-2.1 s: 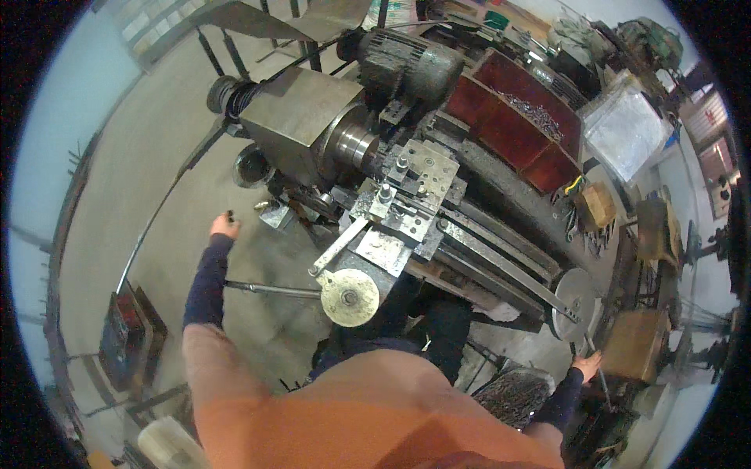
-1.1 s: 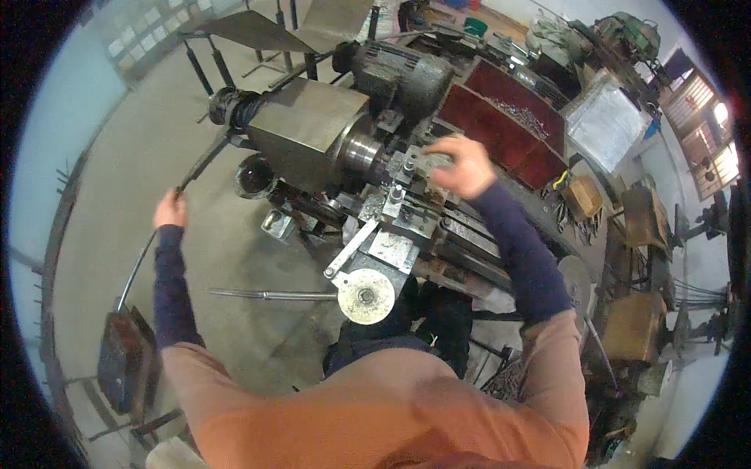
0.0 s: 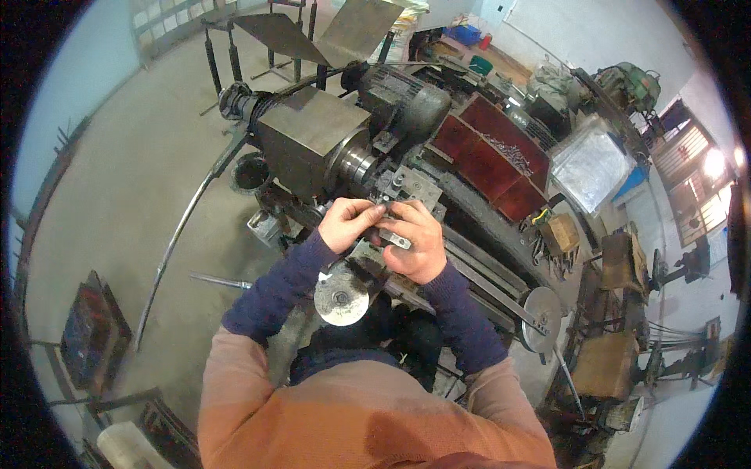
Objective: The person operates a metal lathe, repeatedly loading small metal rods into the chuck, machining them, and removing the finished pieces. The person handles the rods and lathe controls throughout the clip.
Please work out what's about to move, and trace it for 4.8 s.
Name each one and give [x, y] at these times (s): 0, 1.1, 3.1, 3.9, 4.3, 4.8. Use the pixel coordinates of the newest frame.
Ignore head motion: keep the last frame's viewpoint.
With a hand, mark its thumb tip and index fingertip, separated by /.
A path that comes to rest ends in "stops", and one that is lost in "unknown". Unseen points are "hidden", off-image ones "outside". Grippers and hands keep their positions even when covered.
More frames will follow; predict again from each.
long curved steel lever: [191, 205] [187, 214] [182, 180] stops
steel lever with brass-colored disc: [241, 284] [241, 284] [265, 285] [282, 278] [301, 251] [298, 254]
steel lever with large gray disc: [568, 378] hidden [537, 380] [549, 371] [540, 379] [552, 368]
lathe tool slide: [405, 197] [405, 197] [399, 209] [416, 211] [424, 198] [428, 201]
small metal rod: [390, 210] [368, 179] [381, 179] stops
left hand: [380, 209]/[386, 219] [179, 248]/[170, 243] [194, 256]/[186, 256] [226, 240]/[227, 243] [256, 206]/[258, 210] [254, 202]/[255, 205]
right hand: [390, 242]/[385, 225] [378, 183]/[376, 178] [529, 402]/[534, 402] [544, 389]/[551, 390] [532, 401]/[536, 406] [551, 385]/[558, 389]

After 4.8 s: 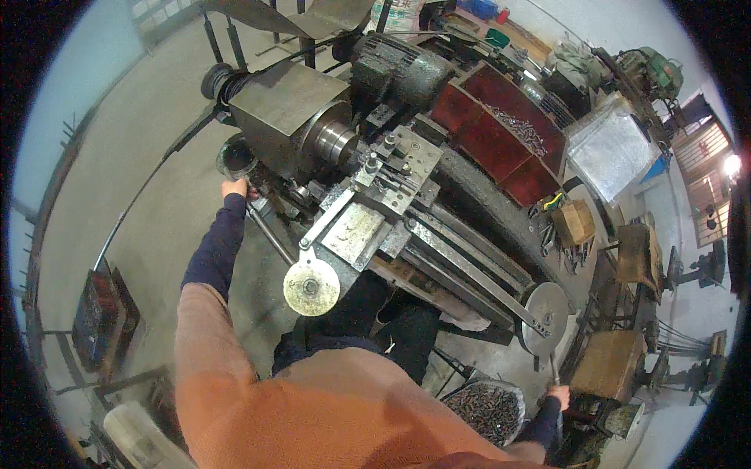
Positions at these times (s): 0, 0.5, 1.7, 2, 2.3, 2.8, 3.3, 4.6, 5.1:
long curved steel lever: [156, 170] [156, 170] [155, 175] [155, 175] [184, 185] [180, 180] stops
steel lever with large gray disc: [554, 371] [570, 382] stops
small metal rod: hidden [232, 192] hidden hidden hidden [252, 211] [286, 208] hidden hidden
small metal rod: [358, 152] [358, 152] [347, 151] [359, 163] [379, 181] [420, 222] [470, 224] [533, 407] hidden
left hand: [245, 181]/[247, 184] [237, 197]/[230, 193] [144, 202]/[138, 198] [142, 209]/[134, 208] [173, 230]/[162, 233] [266, 208]/[265, 198] [295, 210]/[291, 203] [280, 194]/[279, 189] [285, 194]/[284, 188]
right hand: [553, 386]/[559, 391] [509, 384]/[533, 377] [351, 167]/[358, 158] [344, 166]/[350, 153] [350, 164]/[357, 153] [422, 271]/[414, 230] [458, 272]/[462, 231] [523, 404]/[530, 399] [487, 389]/[494, 389]

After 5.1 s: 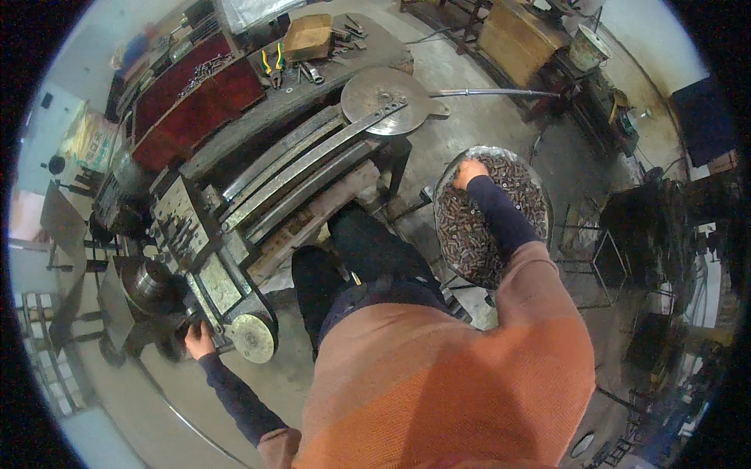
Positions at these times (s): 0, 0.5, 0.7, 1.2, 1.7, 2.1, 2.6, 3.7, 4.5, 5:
long curved steel lever: [182, 419] [182, 419] [182, 419] [182, 419] [173, 426] [196, 432] [174, 431] [157, 427] stops
steel lever with brass-colored disc: [204, 358] [204, 358] [204, 358] [204, 358] [204, 358] [204, 358] [204, 358] [204, 358] [217, 353] [226, 354]
steel lever with large gray disc: [490, 91] [490, 91] [490, 91] [490, 91] hidden hidden hidden [483, 92] [468, 129] [468, 107]
lathe tool slide: [185, 229] [185, 229] [185, 229] [185, 229] [185, 229] [185, 229] [185, 229] [242, 186] [208, 216] [204, 223]
small metal rod: [455, 182] [307, 194] [233, 245] [186, 297] [163, 258] [164, 264] [166, 262] [154, 267] stops
left hand: [201, 322]/[198, 321] [202, 290]/[197, 280] [235, 258]/[238, 253] [195, 297]/[207, 294] [180, 425]/[179, 423] [223, 437]/[215, 441] [199, 450]/[195, 448] [198, 361]/[197, 362] [189, 344]/[188, 349] [191, 359]/[193, 363]
right hand: [459, 181]/[464, 173] [356, 221]/[316, 199] [291, 258]/[247, 249] [223, 282]/[202, 289] [177, 257]/[171, 250] [174, 261]/[170, 258] [177, 258]/[170, 254] [487, 98]/[490, 87] [480, 147]/[493, 141] [477, 112]/[487, 106]

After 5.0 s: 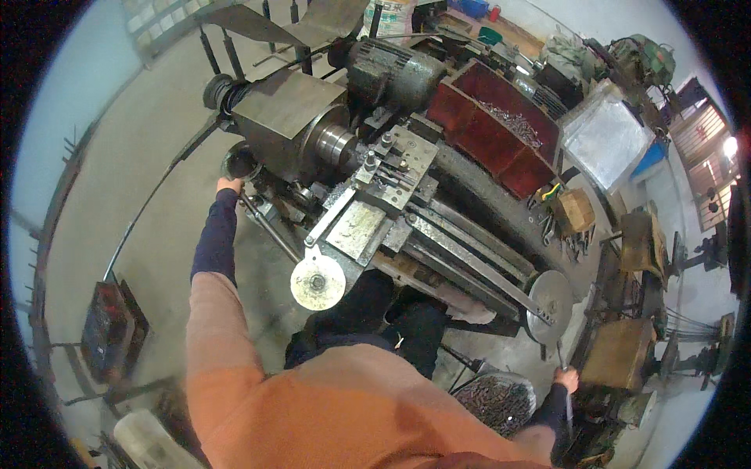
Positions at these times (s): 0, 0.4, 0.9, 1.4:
steel lever with brass-colored disc: [270, 230] [252, 275] [256, 263] [248, 266]
steel lever with large gray disc: [562, 363] [559, 372] [548, 380] [557, 373]
lathe tool slide: [393, 176] [391, 197] [396, 195] [383, 190]
left hand: [241, 182]/[237, 185] [202, 250]/[195, 256] [205, 242]/[201, 241] [198, 246]/[197, 250]
right hand: [559, 371]/[567, 375] [550, 385]/[556, 391] [535, 390]/[542, 399] [549, 385]/[556, 391]

